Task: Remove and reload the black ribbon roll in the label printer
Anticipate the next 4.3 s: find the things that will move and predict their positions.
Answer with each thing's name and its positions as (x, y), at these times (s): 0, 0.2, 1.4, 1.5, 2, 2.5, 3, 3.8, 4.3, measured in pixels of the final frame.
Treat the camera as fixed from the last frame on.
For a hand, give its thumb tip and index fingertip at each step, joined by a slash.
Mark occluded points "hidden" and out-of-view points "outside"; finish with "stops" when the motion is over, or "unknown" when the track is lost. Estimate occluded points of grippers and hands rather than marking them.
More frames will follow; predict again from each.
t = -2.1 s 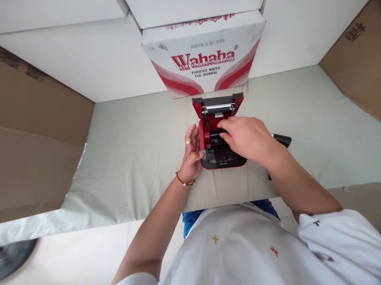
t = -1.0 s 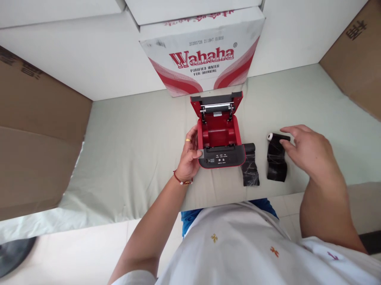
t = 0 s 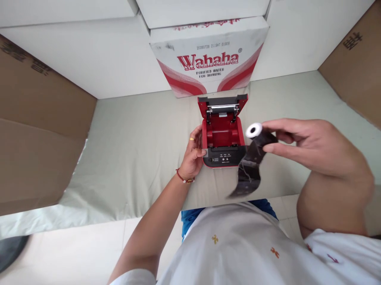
black ribbon roll: (258, 135) (226, 132) (222, 137) (222, 136) (223, 154) (221, 153) (221, 155) (219, 134) (229, 136)
left hand: (206, 151)/(203, 126) (206, 152)/(203, 126) (227, 176)/(231, 169) (227, 175)/(231, 169) (227, 172)/(236, 169) (224, 170)/(235, 167) (204, 149)/(194, 124) (207, 152)/(201, 125) (206, 151)/(203, 125)
right hand: (261, 144)/(250, 129) (231, 134)/(220, 129) (241, 162)/(225, 153) (242, 148)/(226, 137) (232, 131)/(223, 133) (240, 146)/(235, 149) (242, 167)/(232, 165) (226, 130)/(222, 135) (229, 137)/(229, 132)

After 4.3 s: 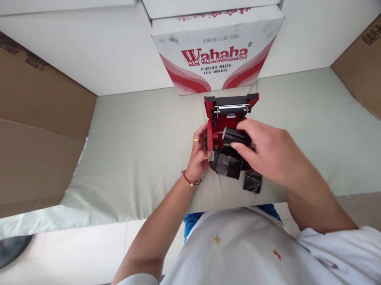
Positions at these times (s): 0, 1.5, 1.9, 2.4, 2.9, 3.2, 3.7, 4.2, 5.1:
red and black label printer: (228, 133) (229, 134) (230, 135) (230, 139) (230, 138) (230, 138) (231, 141) (230, 136) (229, 135)
black ribbon roll: (253, 180) (227, 136) (228, 141) (231, 158) (233, 158) (231, 158) (232, 159) (232, 159) (262, 147)
black ribbon roll: (236, 139) (289, 150) stops
left hand: (212, 154)/(208, 126) (211, 152)/(207, 129) (228, 171)/(236, 158) (233, 176)/(247, 169) (236, 172)/(245, 170) (228, 173)/(238, 165) (210, 153)/(195, 121) (213, 155)/(202, 125) (212, 153)/(207, 127)
right hand: (237, 140)/(236, 134) (235, 136)/(228, 132) (229, 126)/(223, 121) (250, 141)/(235, 127) (254, 153)/(241, 151) (248, 159)/(233, 153) (252, 174)/(235, 169) (236, 142)/(228, 143) (259, 149)/(255, 142)

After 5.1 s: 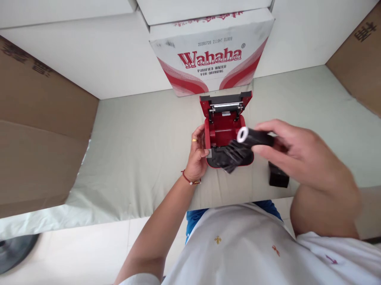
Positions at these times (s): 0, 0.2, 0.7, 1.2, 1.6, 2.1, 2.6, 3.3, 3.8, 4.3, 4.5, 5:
black ribbon roll: (252, 140) (271, 157) (242, 178) stops
black ribbon roll: (279, 176) (279, 176) (280, 146) (256, 149) (222, 140) (222, 132) (224, 136) (225, 155) (226, 156) (226, 156) (226, 156) (221, 137)
left hand: (209, 150)/(205, 126) (209, 151)/(205, 126) (208, 150)/(204, 127) (209, 150)/(204, 127) (209, 150)/(205, 127) (217, 166)/(216, 149) (227, 173)/(236, 166) (225, 172)/(234, 169) (208, 150)/(192, 123) (210, 151)/(190, 121) (210, 152)/(194, 123) (210, 152)/(200, 123)
right hand: (253, 144)/(250, 138) (267, 155)/(266, 154) (280, 146)/(275, 142) (253, 152)/(244, 144) (228, 138)/(224, 136) (230, 130)/(226, 130) (234, 101)/(227, 87) (244, 148)/(233, 147) (248, 167)/(229, 166) (244, 162)/(229, 165) (234, 142)/(222, 144) (220, 135)/(222, 135)

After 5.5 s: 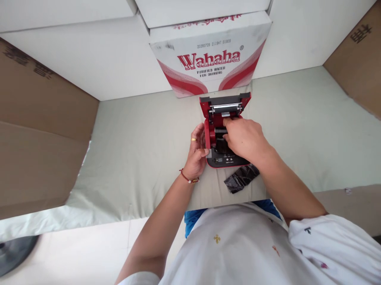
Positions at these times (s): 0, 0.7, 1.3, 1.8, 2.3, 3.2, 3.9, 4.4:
black ribbon roll: (242, 178) (242, 178) (258, 169) (234, 134) (224, 135) (225, 135) (229, 135) (230, 153)
black ribbon roll: (222, 135) (279, 130) (278, 174) stops
left hand: (209, 150)/(202, 125) (209, 150)/(204, 125) (208, 150)/(205, 126) (209, 150)/(205, 126) (209, 150)/(205, 126) (229, 168)/(233, 152) (234, 170)/(244, 158) (233, 174)/(243, 159)
right hand: (229, 134)/(224, 128) (276, 134)/(277, 129) (258, 169)/(253, 164) (237, 137)/(229, 130) (229, 131)/(222, 121) (252, 137)/(242, 141) (241, 103)/(229, 92) (250, 138)/(234, 133)

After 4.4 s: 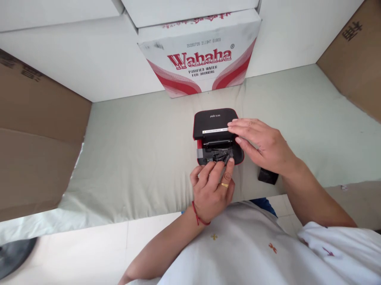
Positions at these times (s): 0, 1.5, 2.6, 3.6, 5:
black ribbon roll: (219, 154) (221, 156) (216, 140) (237, 176) (237, 176)
black ribbon roll: (268, 176) (268, 176) (268, 176) (272, 148) (214, 132)
left hand: (225, 174)/(234, 158) (203, 152)/(192, 116) (202, 152)/(200, 121) stops
right hand: (240, 138)/(223, 133) (244, 167)/(223, 164) (216, 131)/(217, 135) (265, 150)/(259, 145) (219, 133)/(215, 132)

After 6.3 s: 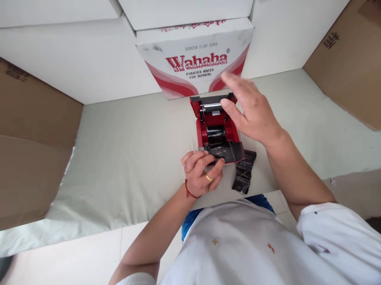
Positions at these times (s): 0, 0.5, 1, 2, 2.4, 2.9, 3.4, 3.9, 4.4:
black ribbon roll: (246, 165) (246, 165) (246, 165) (246, 165) (246, 165) (246, 165) (246, 165) (247, 161) (228, 138)
black ribbon roll: (216, 134) (216, 152) (217, 154) (214, 132) (214, 131) (217, 124) (276, 133) (267, 143) (267, 143)
left hand: (218, 168)/(224, 164) (219, 169)/(226, 165) (201, 150)/(188, 124) (203, 152)/(190, 121) (202, 152)/(192, 122) (203, 150)/(196, 124) (202, 149)/(198, 125) stops
right hand: (222, 100)/(211, 90) (232, 145)/(227, 147) (234, 149)/(222, 145) (220, 132)/(218, 134) (214, 130)/(212, 126) (223, 128)/(217, 122) (271, 134)/(272, 128) (249, 158)/(243, 154) (232, 139)/(222, 129)

